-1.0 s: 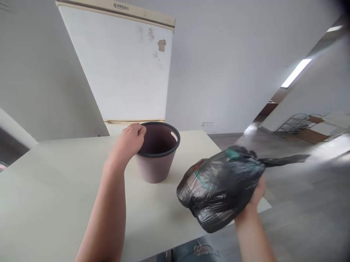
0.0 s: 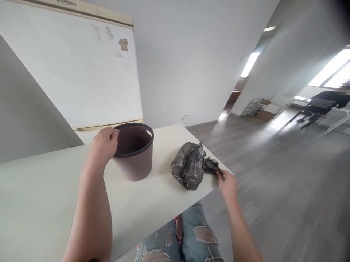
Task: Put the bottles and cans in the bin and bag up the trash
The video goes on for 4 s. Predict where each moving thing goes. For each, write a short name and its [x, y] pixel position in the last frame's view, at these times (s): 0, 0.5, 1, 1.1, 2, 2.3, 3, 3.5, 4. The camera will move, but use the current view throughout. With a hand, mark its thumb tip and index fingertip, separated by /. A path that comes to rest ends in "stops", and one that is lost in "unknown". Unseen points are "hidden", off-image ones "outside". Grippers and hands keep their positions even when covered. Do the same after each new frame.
empty black bin liner: [212, 167] [179, 195] [181, 210] [189, 218] [157, 231] outside outside outside outside
left hand: [117, 133]/[121, 133] [165, 189]/[166, 192] [162, 204]/[167, 199] [173, 203]/[170, 208] [87, 193]/[88, 197] [166, 250]/[164, 239] outside outside/[104, 261] outside
right hand: [219, 171]/[220, 174] [188, 183]/[183, 183] [190, 204]/[191, 178] [184, 210]/[178, 198] [200, 222]/[199, 212] [197, 222]/[191, 208] [192, 257]/outside [179, 218]/[173, 200] [199, 212]/[191, 209]

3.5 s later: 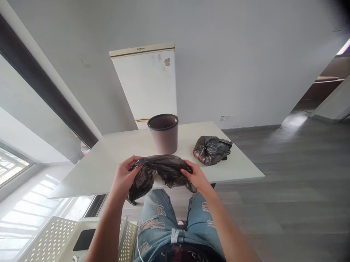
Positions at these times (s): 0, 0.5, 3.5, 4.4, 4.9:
left hand: [144, 164]/[143, 163] [154, 173]/[149, 164] [180, 225]/[169, 228] unknown
right hand: [183, 167]/[183, 161] [194, 163]/[192, 164] unknown

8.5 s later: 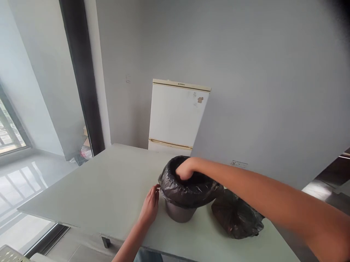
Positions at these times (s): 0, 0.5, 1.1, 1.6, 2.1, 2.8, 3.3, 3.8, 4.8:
mauve plastic waste bin: [182, 196] [182, 196] [200, 202] [196, 200] [195, 198] [196, 185] [204, 167] [216, 163] [220, 165]
filled black trash bag: [237, 215] [237, 215] [247, 218] [241, 206] [240, 204] [244, 205] [240, 203] [240, 201] [231, 198]
empty black bin liner: [187, 183] [186, 177] [186, 177] [186, 177] [186, 177] [191, 169] [204, 156] [218, 154] [224, 156]
left hand: [158, 192]/[161, 187] [155, 193]/[156, 183] [169, 200]/[165, 189] [172, 206]/[166, 188] [173, 207]/[167, 188] [184, 202]/[173, 185] [198, 182]/[187, 166] [208, 178]/[202, 163] [207, 197]/[209, 190]
right hand: [177, 169]/[175, 165] [264, 215]/[263, 211] [240, 219]/[252, 205] [255, 220]/[255, 210] [254, 229]/[253, 225] [254, 227]/[253, 223] [253, 227]/[251, 223] [255, 229]/[254, 224] [244, 227]/[241, 208]

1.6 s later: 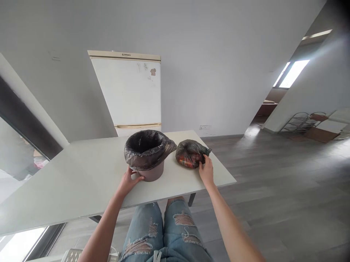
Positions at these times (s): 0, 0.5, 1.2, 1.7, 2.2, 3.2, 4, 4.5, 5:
mauve plastic waste bin: [149, 160] [149, 159] [152, 151] [164, 137] [177, 131] [182, 132] stops
filled black trash bag: [191, 154] [192, 154] [192, 153] [191, 153] [192, 154] [187, 154] [155, 156] [147, 149] [146, 146]
empty black bin liner: [148, 148] [148, 148] [152, 141] [164, 127] [177, 123] [182, 123] stops
left hand: [143, 174]/[136, 164] [144, 174]/[137, 164] [154, 168]/[143, 159] [165, 150]/[156, 141] [174, 144]/[169, 135] [172, 158]/[174, 152] [144, 152]/[143, 152] [137, 147]/[137, 145] [150, 151]/[150, 148]
right hand: [202, 160]/[203, 154] [204, 166]/[203, 164] [203, 165]/[203, 162] [203, 165]/[203, 163] [204, 165]/[204, 163] [199, 167]/[197, 157] [169, 156]/[168, 155] [156, 151]/[159, 146] [158, 149]/[156, 145]

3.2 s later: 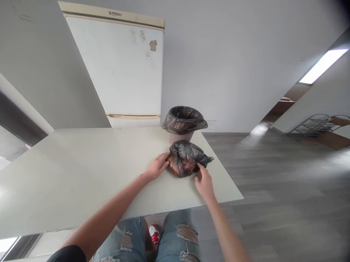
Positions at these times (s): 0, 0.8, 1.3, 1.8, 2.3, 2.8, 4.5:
filled black trash bag: [186, 159] [147, 158] [138, 147] [136, 145] [136, 146] stops
left hand: [167, 162]/[170, 155] [134, 151]/[134, 151] [126, 145]/[127, 142] [141, 153]/[141, 149] [123, 147]/[125, 147] [129, 147]/[126, 143] [111, 140]/[115, 141]
right hand: [198, 176]/[198, 163] [163, 160]/[162, 158] [149, 153]/[152, 146] [151, 151]/[149, 145] [153, 149]/[152, 147] [158, 141]/[160, 144] [149, 160]/[144, 164]

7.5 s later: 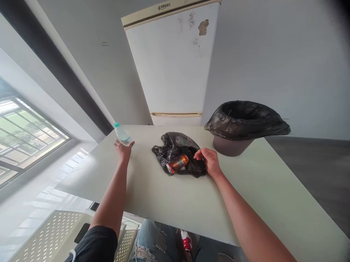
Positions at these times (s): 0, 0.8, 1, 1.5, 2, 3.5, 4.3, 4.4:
clear bottle with teal cap: hidden hidden hidden [199, 151] [204, 146] hidden [102, 160] [102, 160]
orange drink can: [178, 164] [178, 164] [178, 164] [178, 164] [178, 164] [178, 164] [199, 167] [209, 162]
left hand: [132, 142]/[120, 139] [166, 140]/[167, 141] [161, 138]/[163, 139] [172, 143]/[170, 141] [169, 143]/[169, 143] unknown
right hand: [201, 150]/[197, 156] [199, 152]/[201, 146] [197, 153]/[202, 146] [195, 153]/[196, 144] [225, 144]/[220, 138] [196, 160]/[192, 159] [198, 159]/[195, 150] [209, 149]/[204, 144]

